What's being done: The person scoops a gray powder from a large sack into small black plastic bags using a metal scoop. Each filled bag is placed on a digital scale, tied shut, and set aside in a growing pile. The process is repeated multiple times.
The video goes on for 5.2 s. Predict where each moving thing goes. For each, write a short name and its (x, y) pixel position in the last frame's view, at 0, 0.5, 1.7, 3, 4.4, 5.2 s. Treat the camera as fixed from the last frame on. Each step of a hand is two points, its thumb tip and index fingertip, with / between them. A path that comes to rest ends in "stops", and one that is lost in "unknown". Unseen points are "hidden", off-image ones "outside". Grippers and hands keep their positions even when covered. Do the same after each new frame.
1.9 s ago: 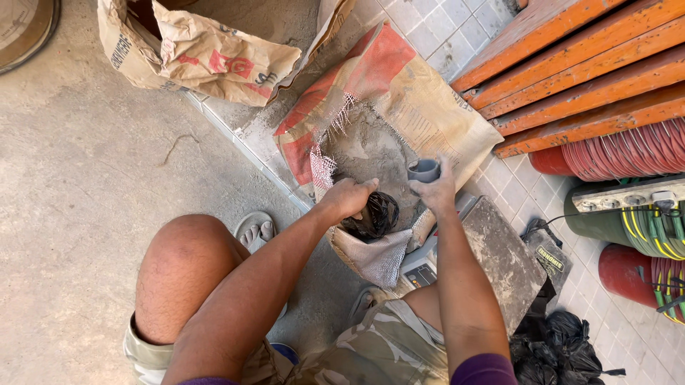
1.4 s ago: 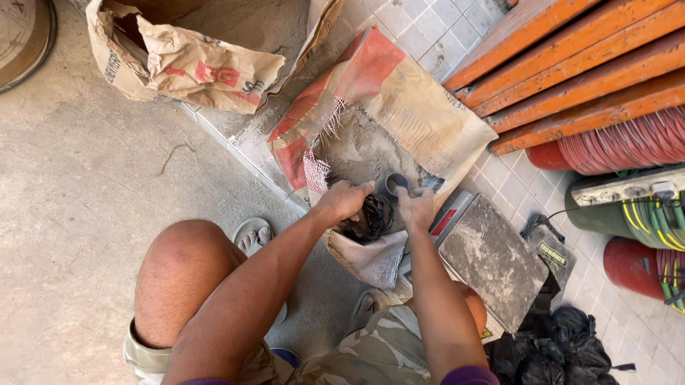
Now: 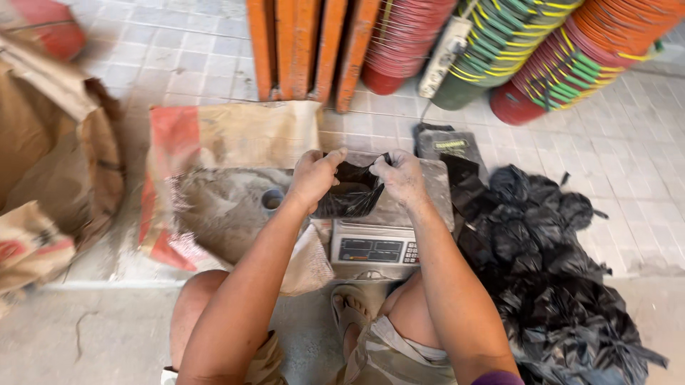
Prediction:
gray cylindrical scoop: (274, 201) (274, 201) (274, 201) (269, 204) (251, 243) (245, 226)
small black plastic bag: (349, 192) (409, 186) (412, 183) (243, 238) (240, 257) (253, 257)
left hand: (342, 151)/(329, 158) (406, 156)/(396, 158) (407, 158)/(407, 163) (232, 248)/(226, 240) (219, 252)/(228, 261) (237, 259)/(235, 264)
right hand: (374, 161)/(375, 166) (431, 173)/(437, 174) (423, 169)/(433, 167) (266, 201)/(275, 190) (253, 263)/(257, 241) (244, 253)/(231, 221)

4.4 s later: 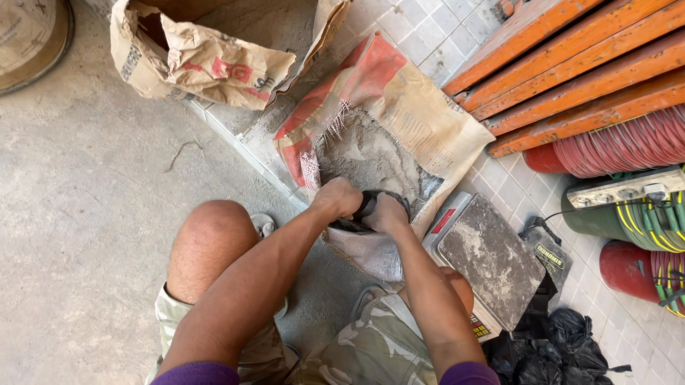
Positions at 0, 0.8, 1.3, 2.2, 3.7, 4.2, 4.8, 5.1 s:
gray cylindrical scoop: (367, 204) (388, 194) (415, 172) (394, 185) stops
small black plastic bag: (364, 214) (366, 219) (380, 208) (372, 227) (541, 278) (560, 285) (535, 279) (551, 287)
left hand: (352, 196)/(351, 208) (353, 210)/(348, 211) (355, 197)/(351, 211) (375, 196)/(364, 203) (559, 258)/(546, 246) (568, 273)/(557, 251) (566, 262)/(561, 256) (560, 269)/(561, 274)
right hand: (362, 224)/(373, 207) (379, 218)/(385, 182) (406, 189)/(422, 158) (389, 209)/(390, 219) (560, 286)/(576, 287) (590, 281)/(606, 295) (552, 276)/(553, 278) (575, 282)/(590, 278)

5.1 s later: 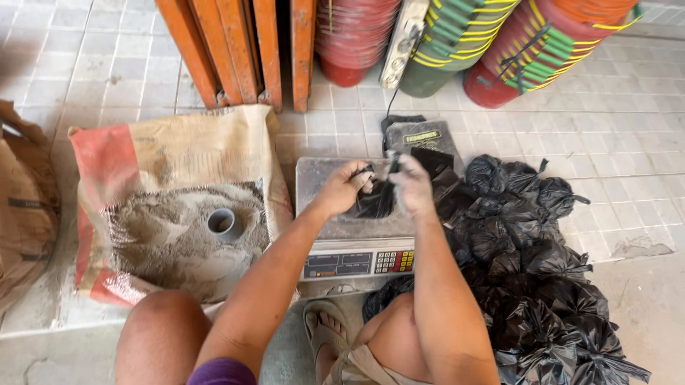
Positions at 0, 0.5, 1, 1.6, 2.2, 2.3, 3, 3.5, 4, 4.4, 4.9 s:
small black plastic bag: (374, 196) (366, 205) (364, 208) (356, 198) (361, 209) (361, 209) (358, 211) (355, 210) (369, 212) (386, 215) (457, 323)
left hand: (366, 175)/(372, 178) (371, 173)/(370, 165) (362, 183)/(364, 180) (340, 164)/(335, 168) (370, 179)/(374, 177) (370, 179)/(374, 176) (363, 186)/(368, 186) (366, 176)/(366, 177) (367, 216)/(377, 196) (384, 204)/(387, 201) (458, 315)/(464, 315)
right hand: (384, 175)/(390, 160) (372, 183)/(374, 178) (372, 191)/(369, 187) (375, 185)/(382, 182) (371, 177)/(370, 175) (366, 183)/(364, 179) (363, 199)/(362, 192) (372, 188)/(371, 188) (370, 220)/(374, 196) (392, 211)/(398, 200) (448, 316)/(457, 307)

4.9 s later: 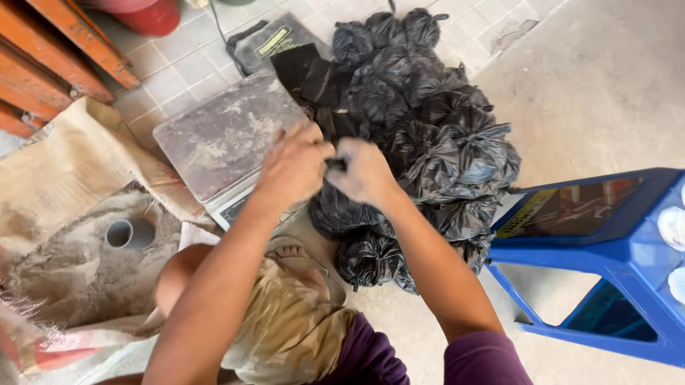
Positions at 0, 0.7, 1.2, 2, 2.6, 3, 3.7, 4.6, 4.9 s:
small black plastic bag: (335, 171) (389, 259) (384, 262) (379, 259) (377, 259) (378, 262) (374, 259) hidden hidden
left hand: (326, 163)/(332, 161) (387, 257)/(393, 252) (383, 261)/(390, 255) (374, 273)/(383, 246) (373, 265)/(379, 244) (374, 268)/(376, 243) (370, 268)/(373, 243) (317, 138)/(317, 124) (300, 132)/(297, 115)
right hand: (328, 171)/(335, 160) (392, 257)/(397, 249) (384, 274)/(401, 252) (373, 272)/(401, 248) (374, 271)/(394, 245) (383, 267)/(403, 249) (379, 257)/(395, 240) (332, 129)/(339, 119) (324, 124)/(333, 121)

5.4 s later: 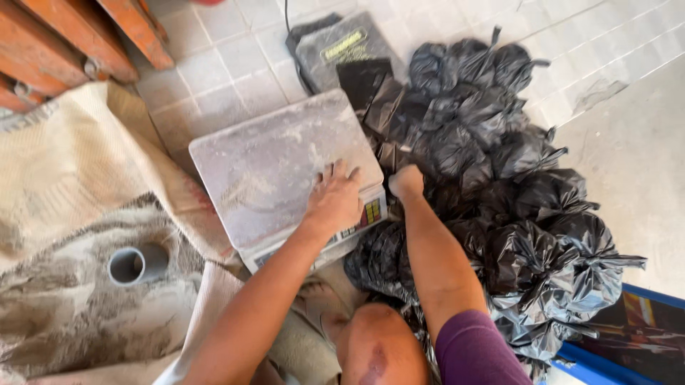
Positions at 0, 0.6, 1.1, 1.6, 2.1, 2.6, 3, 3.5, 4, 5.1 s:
small black plastic bag: (392, 163) (396, 162) (423, 185) (364, 175) (222, 204) (137, 243) (82, 289) (53, 275) (80, 316) (23, 339)
left hand: (359, 200)/(358, 172) (356, 204)/(355, 175) (364, 212)/(363, 183) (339, 193)/(342, 187) (220, 199)/(215, 189) (113, 247)/(110, 254) (56, 297)/(28, 309) outside (4, 345)/(13, 313) outside
right hand: (399, 178)/(403, 178) (404, 181)/(403, 185) (435, 168)/(434, 177) (374, 161)/(386, 153) (223, 205)/(233, 203) (143, 226)/(154, 215) (74, 281)/(76, 264) (92, 214)/(96, 208) (77, 254)/(74, 233) (72, 312)/(37, 307)

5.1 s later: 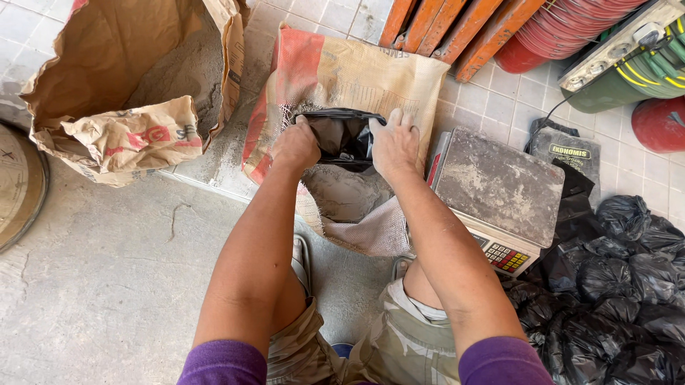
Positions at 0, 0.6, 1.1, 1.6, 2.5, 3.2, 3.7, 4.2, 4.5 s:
gray cylindrical scoop: (365, 160) (365, 160) (349, 164) (333, 168) hidden (307, 178) (338, 153) (337, 142) (353, 151)
small black plastic bag: (341, 139) (351, 123) (361, 112) (357, 101) (349, 111) (335, 122) (323, 114) (331, 144) (335, 169)
left hand: (305, 143)/(301, 121) (319, 131)/(323, 114) (326, 116)/(333, 96) (334, 108)/(334, 87) (328, 125)/(331, 98) (308, 122)/(325, 105) (299, 135)/(308, 116) (324, 151)/(326, 129) (339, 173)/(336, 152)
right hand: (380, 147)/(369, 131) (383, 122)/(386, 116) (358, 153)/(372, 158) (327, 173)/(343, 157) (308, 161)/(315, 163) (304, 162)/(312, 161) (345, 150)/(348, 150) (335, 144)/(355, 133) (349, 159)/(363, 140)

